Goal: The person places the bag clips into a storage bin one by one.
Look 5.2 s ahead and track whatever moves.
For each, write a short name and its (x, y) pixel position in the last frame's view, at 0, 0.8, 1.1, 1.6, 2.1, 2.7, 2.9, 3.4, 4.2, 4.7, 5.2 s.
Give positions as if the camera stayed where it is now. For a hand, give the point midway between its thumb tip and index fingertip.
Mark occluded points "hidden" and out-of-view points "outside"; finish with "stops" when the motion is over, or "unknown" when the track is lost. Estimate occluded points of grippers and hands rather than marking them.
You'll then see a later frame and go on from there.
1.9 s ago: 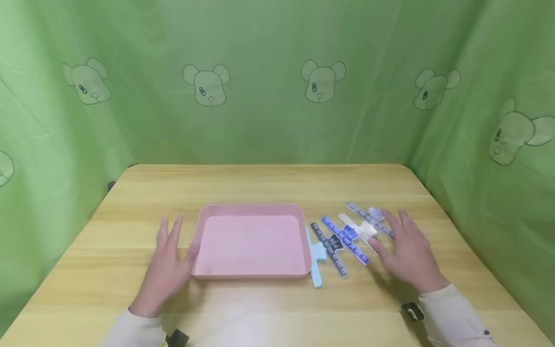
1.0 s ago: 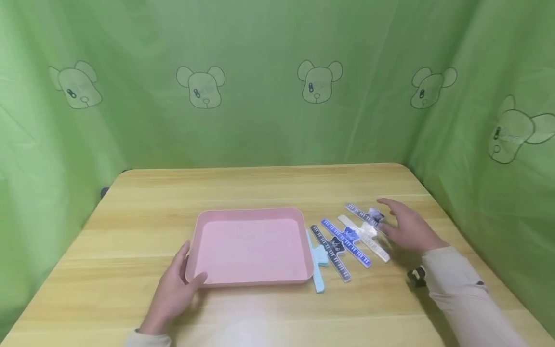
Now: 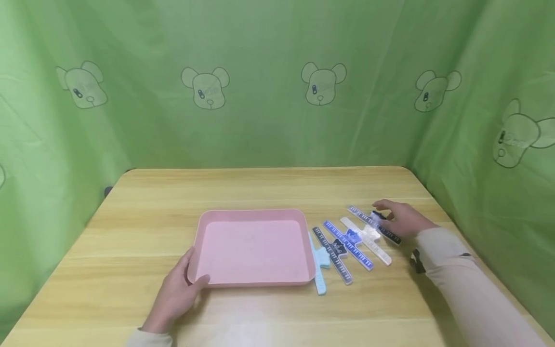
black piano-key bag clip: (375, 223) (376, 223) (376, 221) (376, 221) (379, 218) (380, 214) (381, 213) (381, 212) (382, 209) (386, 206) (381, 204)
right hand: (387, 213) (392, 215) (393, 215) (389, 217) (392, 215) (395, 212) (396, 210) (395, 213) (397, 210) (400, 206) (396, 203)

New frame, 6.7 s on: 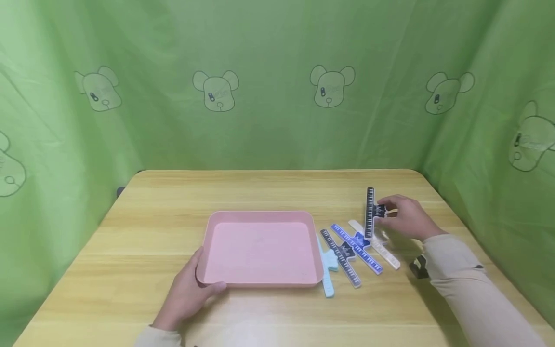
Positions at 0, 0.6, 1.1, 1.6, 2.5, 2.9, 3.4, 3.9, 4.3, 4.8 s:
black piano-key bag clip: (372, 212) (367, 211) (365, 212) (363, 211) (358, 211) (355, 212) (350, 212) (347, 214) (343, 214) (339, 214)
right hand: (389, 212) (384, 210) (381, 211) (380, 211) (375, 211) (372, 211) (368, 211) (363, 211) (359, 212) (355, 212)

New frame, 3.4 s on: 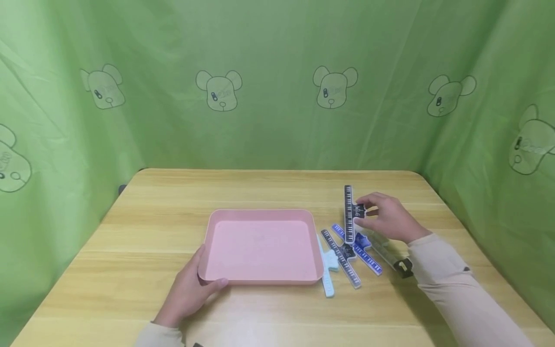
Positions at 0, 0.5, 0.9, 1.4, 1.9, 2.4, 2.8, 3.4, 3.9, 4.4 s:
black piano-key bag clip: (351, 212) (347, 214) (344, 214) (340, 214) (336, 216) (334, 215) (331, 216) (328, 217) (324, 217) (320, 218)
right hand: (368, 211) (364, 212) (360, 212) (356, 213) (352, 214) (349, 213) (346, 214) (343, 215) (340, 215) (337, 216)

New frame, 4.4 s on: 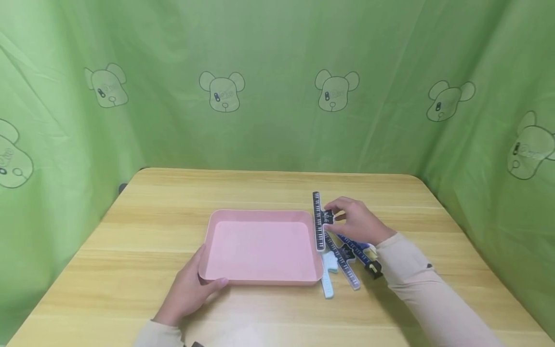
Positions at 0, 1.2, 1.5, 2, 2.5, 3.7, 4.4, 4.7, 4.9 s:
black piano-key bag clip: (321, 220) (311, 224) (307, 226) (304, 229) (302, 231) (302, 235) (302, 237) stops
right hand: (337, 217) (326, 221) (323, 223) (319, 226) (317, 228) (317, 232) (317, 235) stops

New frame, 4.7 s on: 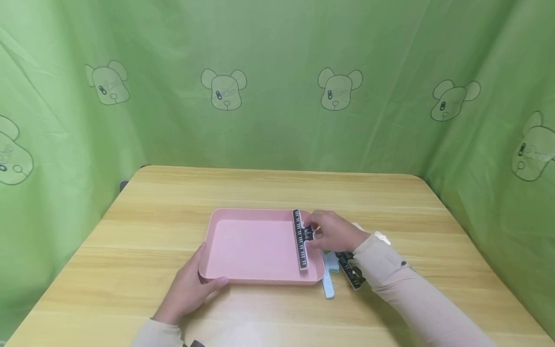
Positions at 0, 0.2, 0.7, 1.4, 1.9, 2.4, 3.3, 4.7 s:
right hand: (318, 236) (317, 237) (315, 239) (315, 240) (317, 245) (320, 248) (322, 204) (373, 198)

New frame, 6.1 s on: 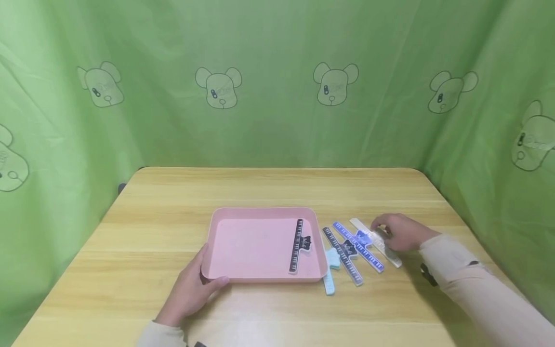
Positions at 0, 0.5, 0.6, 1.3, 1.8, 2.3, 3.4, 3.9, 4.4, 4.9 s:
white bag clip: (377, 240) (377, 241) (378, 241) (383, 239) (384, 239) (385, 238) (381, 234) (380, 231) (376, 230) (373, 229)

